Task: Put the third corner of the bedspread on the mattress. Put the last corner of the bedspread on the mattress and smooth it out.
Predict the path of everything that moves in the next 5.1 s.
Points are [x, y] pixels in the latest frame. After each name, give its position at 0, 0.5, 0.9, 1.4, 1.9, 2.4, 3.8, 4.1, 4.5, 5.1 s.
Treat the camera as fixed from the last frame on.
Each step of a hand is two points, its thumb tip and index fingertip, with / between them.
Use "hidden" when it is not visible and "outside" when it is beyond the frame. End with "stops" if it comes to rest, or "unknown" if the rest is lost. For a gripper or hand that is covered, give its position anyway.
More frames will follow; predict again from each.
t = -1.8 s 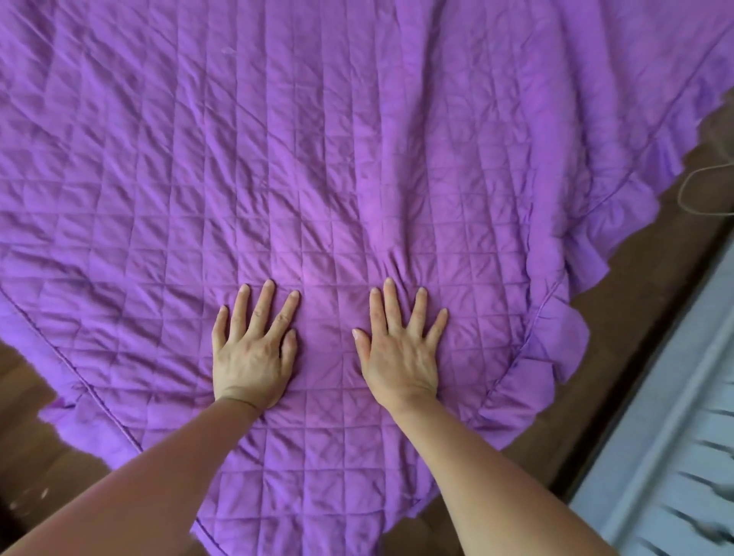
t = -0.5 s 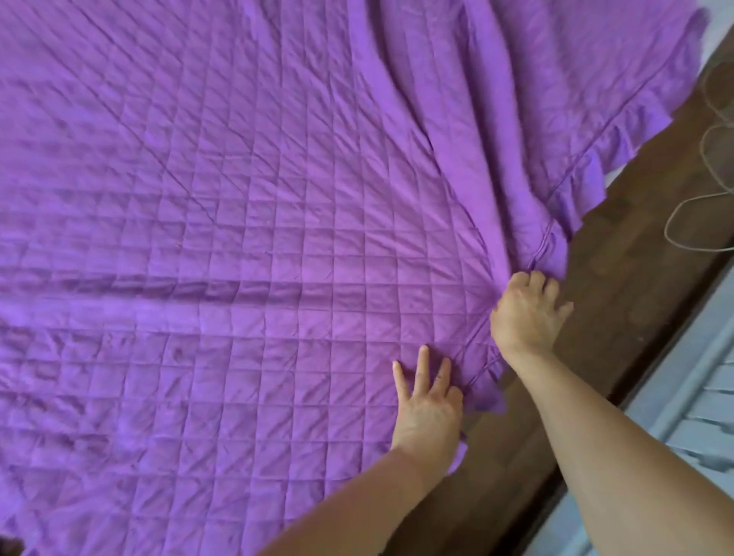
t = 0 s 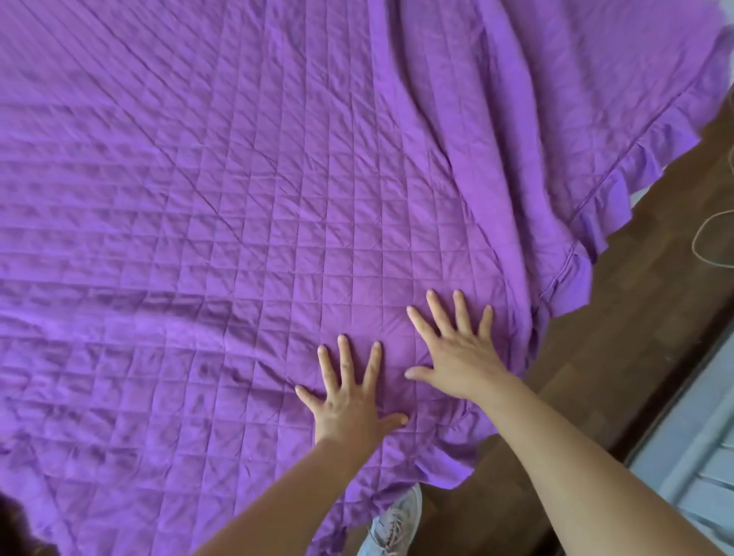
purple quilted bedspread: [310, 183] [216, 90] [198, 193] [136, 263] [243, 21] stops
left hand: [410, 411]/[377, 338] [245, 486]/[248, 406] outside/[168, 528] outside outside/[129, 542] outside unknown
right hand: [402, 367]/[411, 301] [340, 435]/[313, 374] outside/[265, 490] outside outside/[160, 522] outside unknown

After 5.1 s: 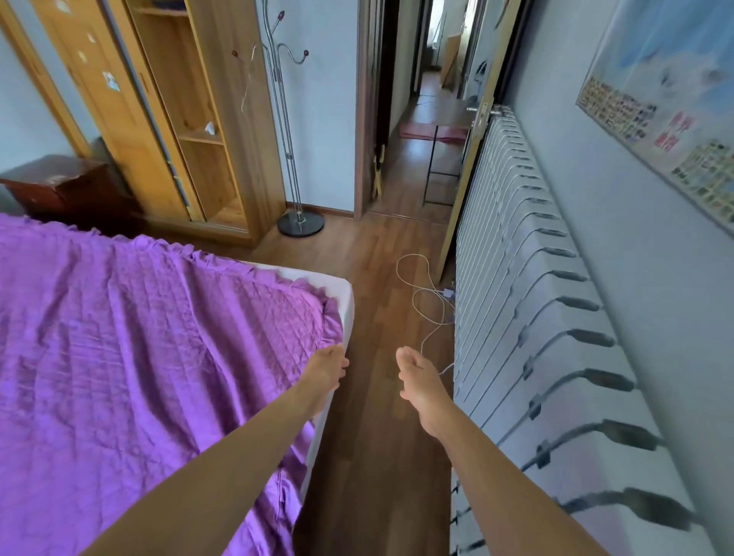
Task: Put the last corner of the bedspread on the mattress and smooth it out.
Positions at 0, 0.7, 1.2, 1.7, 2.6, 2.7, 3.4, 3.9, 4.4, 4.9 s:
purple quilted bedspread: [115, 373] [115, 373] [115, 373] [115, 373] [115, 373] [115, 373] [115, 373] [204, 319] [195, 336] [198, 337]
left hand: [343, 350]/[351, 352] [360, 275]/[352, 272] [343, 217]/[338, 221] [358, 191]/[357, 199] [271, 211]/[278, 212] [271, 220]/[277, 225] [318, 282]/[304, 293] [294, 311]/[292, 315] [293, 331]/[280, 338] [272, 337]/[269, 334]
right hand: [401, 346]/[403, 344] [378, 243]/[380, 251] [365, 204]/[363, 214] [382, 180]/[379, 188] [283, 187]/[282, 196] [279, 197]/[278, 207] [302, 266]/[292, 274] [283, 298]/[283, 299] [252, 312]/[249, 311] [254, 321]/[251, 322]

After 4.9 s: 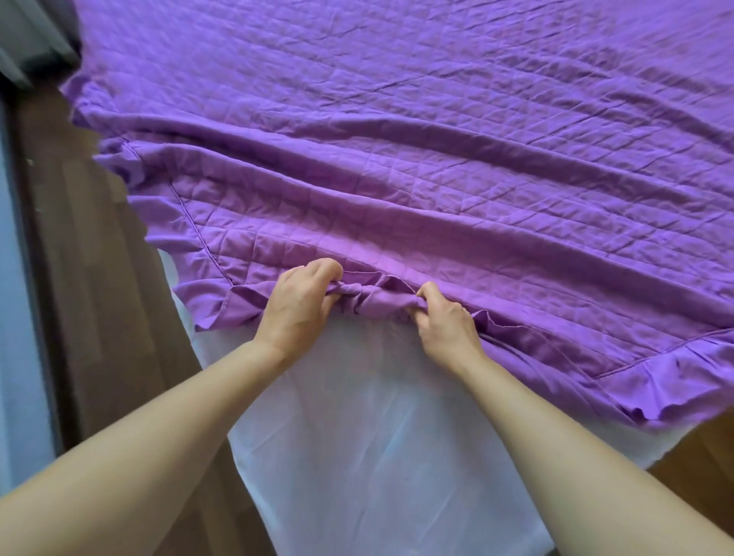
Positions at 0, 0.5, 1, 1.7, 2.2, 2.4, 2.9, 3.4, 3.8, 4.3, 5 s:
purple quilted bedspread: [407, 138] [407, 131] [409, 129] [453, 130] [462, 163] [459, 173] [449, 179] [447, 184] [467, 163] [483, 179] [485, 150]
left hand: [337, 294]/[337, 283] [319, 276]/[332, 274] [336, 288]/[335, 287] [295, 484]/[309, 479] outside outside [378, 530]/[380, 470] [378, 534]/[378, 468] [377, 550]/[385, 484] [367, 511]/[362, 472] [357, 404]/[347, 385]
right hand: [414, 301]/[422, 299] [426, 307]/[409, 301] [408, 310]/[408, 308] [420, 510]/[418, 522] outside outside [414, 502]/[407, 492] [403, 503]/[405, 497] [406, 512]/[393, 488] [403, 512]/[414, 530] [391, 458]/[380, 426]

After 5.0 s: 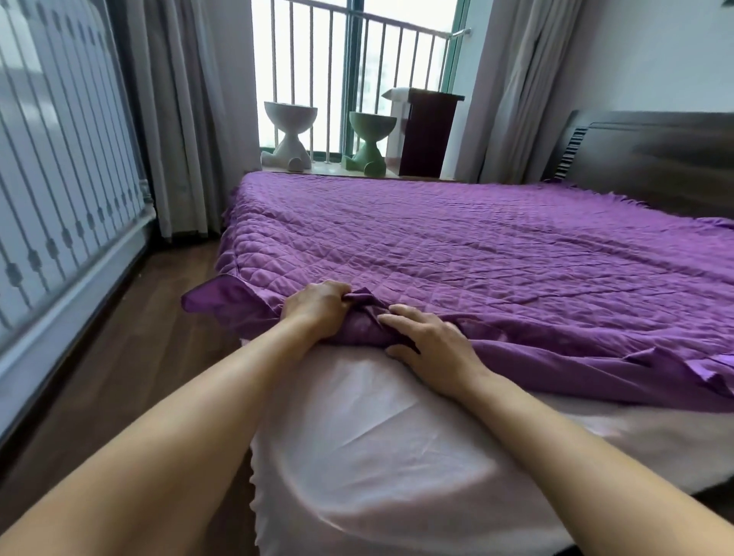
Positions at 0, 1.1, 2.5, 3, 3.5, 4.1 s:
purple quilted bedspread: [470, 246] [465, 230] [470, 233] [496, 301] [498, 347] [455, 347]
left hand: [358, 294]/[351, 296] [368, 316]/[374, 294] [267, 315]/[292, 271] [253, 434]/[287, 389] [236, 523]/[265, 489] outside
right hand: [383, 345]/[375, 315] [400, 309]/[409, 313] [439, 325]/[411, 286] [499, 478]/[437, 413] outside/[423, 541] outside

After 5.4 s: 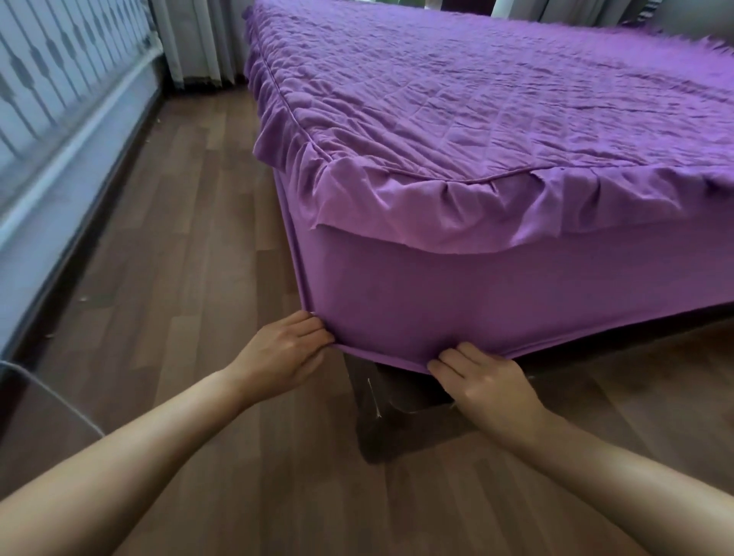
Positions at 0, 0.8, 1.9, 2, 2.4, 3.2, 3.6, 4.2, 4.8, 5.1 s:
purple quilted bedspread: [493, 120] [519, 107] [599, 43] [598, 40] [642, 37] [707, 51] [673, 58] outside [619, 9] [599, 15]
left hand: [326, 350]/[332, 343] [328, 356]/[348, 331] [355, 242]/[401, 165] [339, 225]/[388, 174] [538, 185]/[548, 107] [593, 136]/[581, 135] [563, 130]/[566, 113] [592, 145]/[564, 131] [557, 170]/[540, 154] [560, 142]/[542, 127]
right hand: [451, 368]/[437, 371] [456, 368]/[441, 351] [455, 220]/[452, 173] [483, 219]/[468, 170] [600, 188]/[562, 141] [638, 226]/[617, 203] [650, 152]/[612, 124] [593, 154]/[593, 137] [595, 151]/[589, 137] [597, 157]/[591, 140]

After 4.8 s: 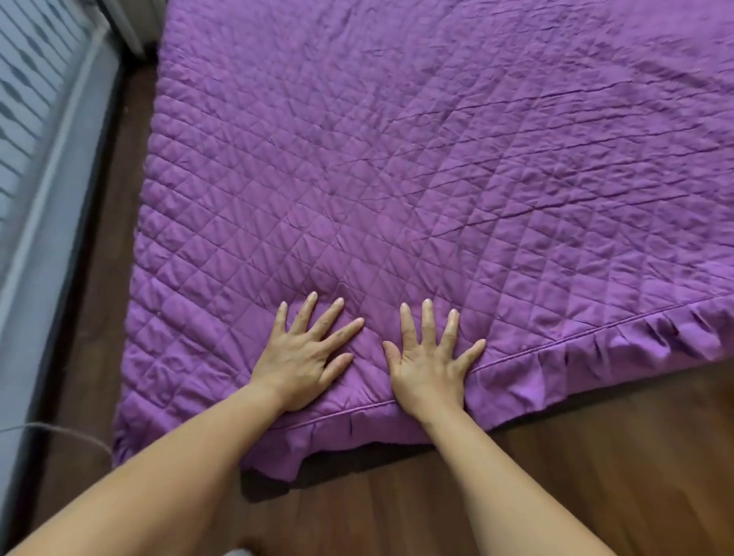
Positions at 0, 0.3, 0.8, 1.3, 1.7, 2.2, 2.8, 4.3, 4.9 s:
purple quilted bedspread: [447, 161] [430, 179] [412, 165] [459, 149] [454, 162] [461, 167] [479, 172] [648, 96] [648, 96]
left hand: [350, 356]/[356, 319] [339, 347]/[345, 309] [192, 392]/[177, 367] [413, 353]/[408, 359] [494, 357]/[489, 347] [511, 396]/[516, 370] [567, 387]/[569, 341] outside outside
right hand: [386, 337]/[404, 300] [390, 341]/[407, 304] [339, 394]/[357, 365] [548, 362]/[532, 344] [635, 357]/[613, 347] [645, 373]/[624, 353] [705, 313]/[675, 302] outside outside

